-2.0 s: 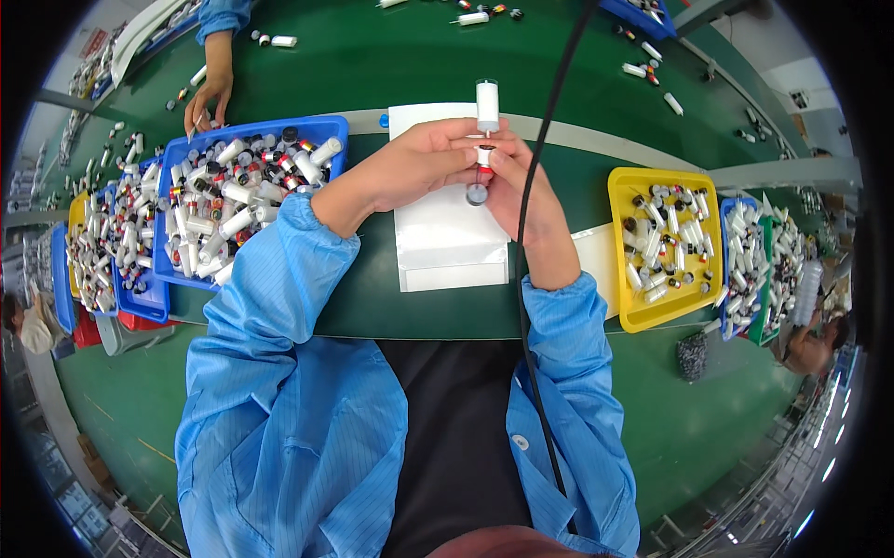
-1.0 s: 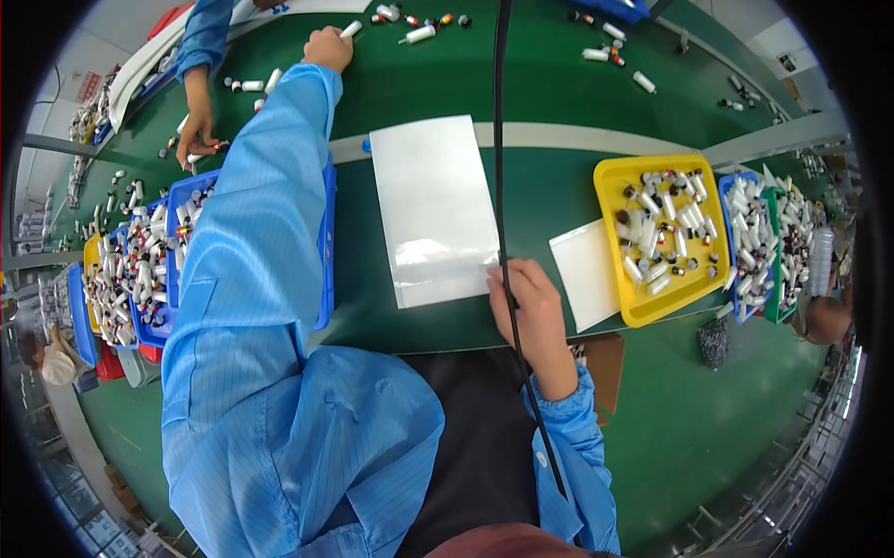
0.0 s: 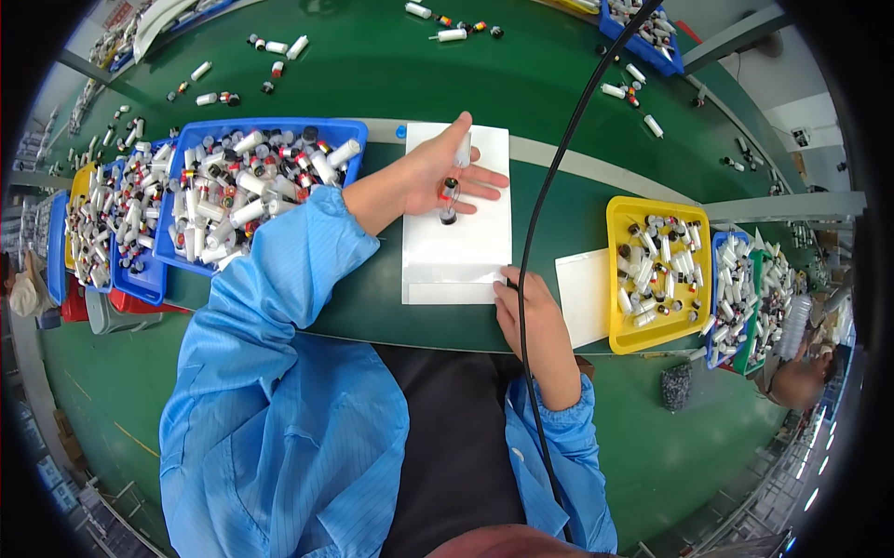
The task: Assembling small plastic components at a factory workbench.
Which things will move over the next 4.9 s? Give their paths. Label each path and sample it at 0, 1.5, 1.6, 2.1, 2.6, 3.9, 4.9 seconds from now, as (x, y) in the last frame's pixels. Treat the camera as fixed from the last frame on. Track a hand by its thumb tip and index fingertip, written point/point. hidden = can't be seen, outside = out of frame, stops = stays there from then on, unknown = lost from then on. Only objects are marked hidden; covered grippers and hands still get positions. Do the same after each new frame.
white cylindrical motor with wired parts: (461, 153) (488, 110) (488, 110) (478, 119) (486, 130) (474, 62) (474, 62)
white cylindrical motor with wired parts: (450, 35) (450, 35) (450, 35) (450, 35) (450, 35) (450, 35) (458, 133)
small white adhesive strip: (506, 282) (515, 144) (511, 143) (509, 158) (495, 169) hidden hidden
left hand: (467, 114)/(482, 160) (490, 158)/(498, 135) (488, 159)/(500, 133) (487, 159)/(506, 137) (494, 169)/(513, 147) (449, 61)/(446, 37) (455, 103)/(480, 140)
right hand: (505, 304)/(505, 285) (492, 177)/(518, 157) (489, 179)/(511, 160) (520, 172)/(522, 164) (506, 167)/(505, 165) (493, 309)/(489, 288) (501, 318)/(508, 297)

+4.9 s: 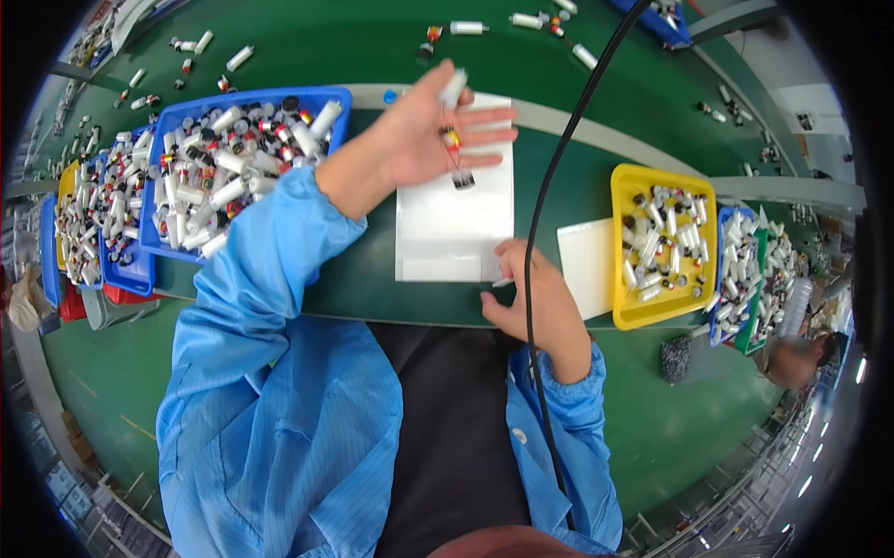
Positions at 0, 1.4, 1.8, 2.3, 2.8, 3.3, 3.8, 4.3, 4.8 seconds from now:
white cylindrical motor with wired parts: (451, 95) (469, 83) (486, 100) (484, 104) (476, 93) (478, 96) (469, 95) (407, 60) (438, 87)
small white adhesive strip: (501, 282) (545, 120) (513, 140) (509, 135) (508, 124) (511, 129) (505, 127) hidden hidden
left hand: (448, 65)/(476, 103) (499, 128)/(511, 104) (500, 142)/(519, 122) (503, 141)/(516, 123) (498, 123)/(515, 110) (501, 127)/(517, 115) (493, 128)/(506, 117) (428, 87)/(449, 69) (439, 93)/(447, 79)
right hand: (500, 292)/(508, 270) (516, 149)/(549, 133) (529, 144)/(528, 136) (516, 139)/(522, 133) (503, 147)/(510, 141) (507, 151)/(516, 146) (510, 143)/(508, 148) (487, 152)/(491, 160) (480, 185)/(488, 188)

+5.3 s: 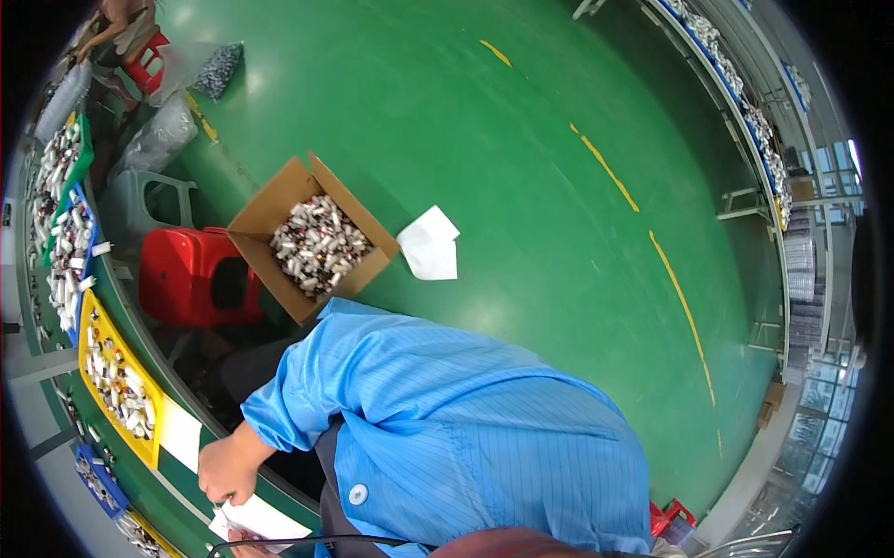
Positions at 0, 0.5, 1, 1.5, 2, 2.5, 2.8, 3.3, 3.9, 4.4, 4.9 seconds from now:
white cylindrical motor with wired parts: (223, 522) (222, 522) (223, 537) outside outside hidden hidden hidden outside stops
white cylindrical motor with wired parts: outside outside outside outside outside outside outside (218, 550) (247, 528) (226, 554) (220, 551)
glossy white label backing sheet: (263, 522) (263, 522) (263, 522) (263, 522) (259, 535) (250, 542) outside stops
small white adhesive strip: hidden hidden hidden hidden hidden hidden hidden hidden (272, 504) (202, 524) (190, 555)
left hand: (233, 537)/(232, 528) (245, 532)/(229, 531) (229, 514)/(220, 513) (219, 543)/(212, 545) outside outside outside (226, 553)/(210, 552) (227, 548)/(226, 533) (223, 553)/(206, 551) (221, 548)/(214, 536)
right hand: (234, 501)/(228, 492) (242, 481)/(233, 470) (234, 458)/(230, 457) (217, 516)/(215, 507) (223, 520)/(221, 515) (209, 523)/(210, 515) (273, 525)/(271, 525) (269, 495)/(264, 503) (266, 496)/(262, 506) (214, 525)/(216, 515) outside/(194, 546)

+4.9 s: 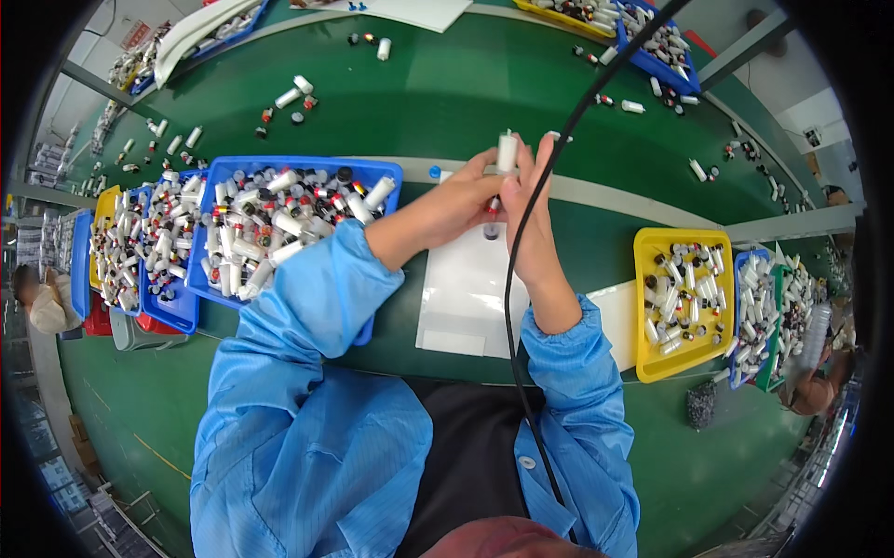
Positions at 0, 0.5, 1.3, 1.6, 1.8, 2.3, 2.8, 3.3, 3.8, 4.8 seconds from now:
white cylindrical motor with wired parts: (506, 156) (488, 142) (485, 151) (491, 161) (494, 166) (493, 173) (481, 153) (488, 160) (493, 175) (306, 159)
small white adhesive strip: (559, 137) (542, 158) (534, 178) (520, 197) (514, 198) (515, 194) (515, 174) (520, 180) (524, 186) hidden
left hand: (511, 182)/(520, 169) (503, 163)/(519, 150) (507, 186)/(520, 170) (508, 197)/(524, 181) (506, 199)/(524, 187) (513, 201)/(526, 189) (507, 175)/(521, 160) (512, 179)/(526, 165) (522, 187)/(533, 164) (510, 101)/(509, 85)
right hand: (504, 180)/(549, 140) (499, 205)/(535, 169) (533, 194)/(547, 179) (535, 198)/(533, 194) (526, 199)/(525, 195) (521, 197)/(528, 193) (513, 198)/(517, 196) (517, 204)/(518, 201) (533, 197)/(517, 191) (491, 310)/(497, 296)

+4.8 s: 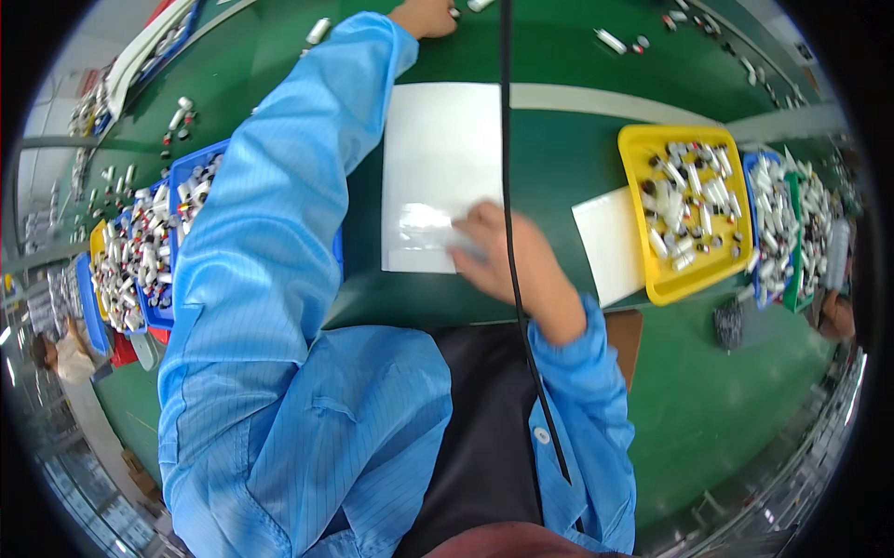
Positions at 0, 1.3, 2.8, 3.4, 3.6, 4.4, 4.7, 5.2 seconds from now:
white cylindrical motor with wired parts: (479, 4) (402, 103) (371, 73) (398, 78) (396, 89) (374, 33) (270, 35) (270, 35)
white cylindrical motor with wired parts: (610, 42) (610, 42) (610, 42) (610, 42) (610, 42) (610, 42) (610, 42) (511, 33)
small white adhesive strip: hidden (460, 313) (490, 110) (471, 118) (471, 118) hidden hidden hidden
left hand: (461, 25)/(457, 10) (446, 103)/(477, 109) (461, 114)/(476, 88) (464, 125)/(483, 95) (469, 123)/(482, 98) (373, 25)/outside (492, 34)/(491, 7) (508, 32)/(498, 27)
right hand: (466, 241)/(469, 224) (480, 304)/(477, 299) (498, 117)/(505, 106) (482, 115)/(486, 112) (477, 119)/(485, 113) (445, 290)/(439, 266) (439, 283)/(440, 265) (442, 292)/(440, 277)

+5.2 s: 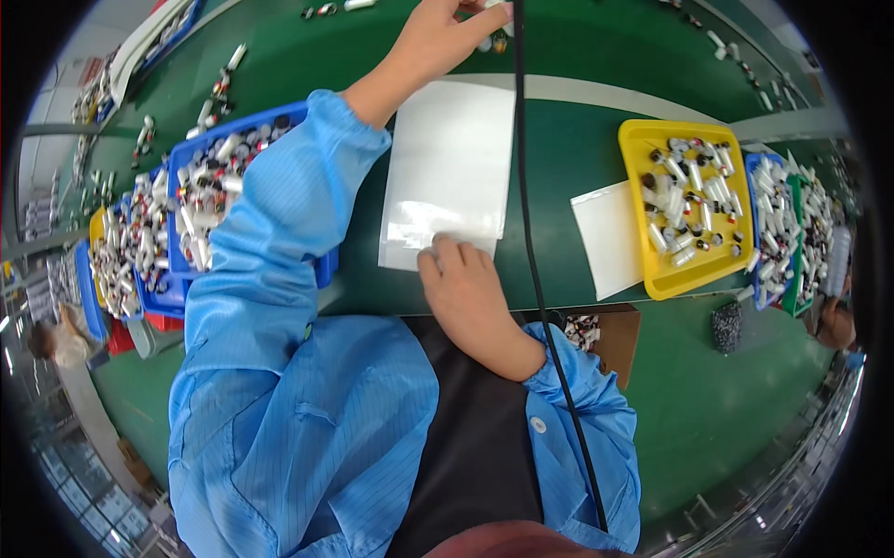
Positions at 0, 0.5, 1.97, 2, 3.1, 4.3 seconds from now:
white cylindrical motor with wired parts: (500, 17) (414, 111) (388, 85) (389, 83) (384, 65) (402, 63)
glossy white label backing sheet: (447, 172) (443, 176) (431, 190) stops
small white adhesive strip: hidden hidden (478, 115) (478, 116) (474, 102) (560, 56)
left hand: (501, 19)/(491, 14) (445, 73)/(468, 108) (417, 60)/(443, 90) (414, 59)/(441, 88) (461, 95)/(463, 81) (455, 102)/(469, 85)
right hand: (436, 281)/(434, 266) (442, 280)/(433, 269) (486, 101)/(500, 89) (486, 98)/(500, 88) (474, 117)/(502, 90) (464, 135)/(538, 66)

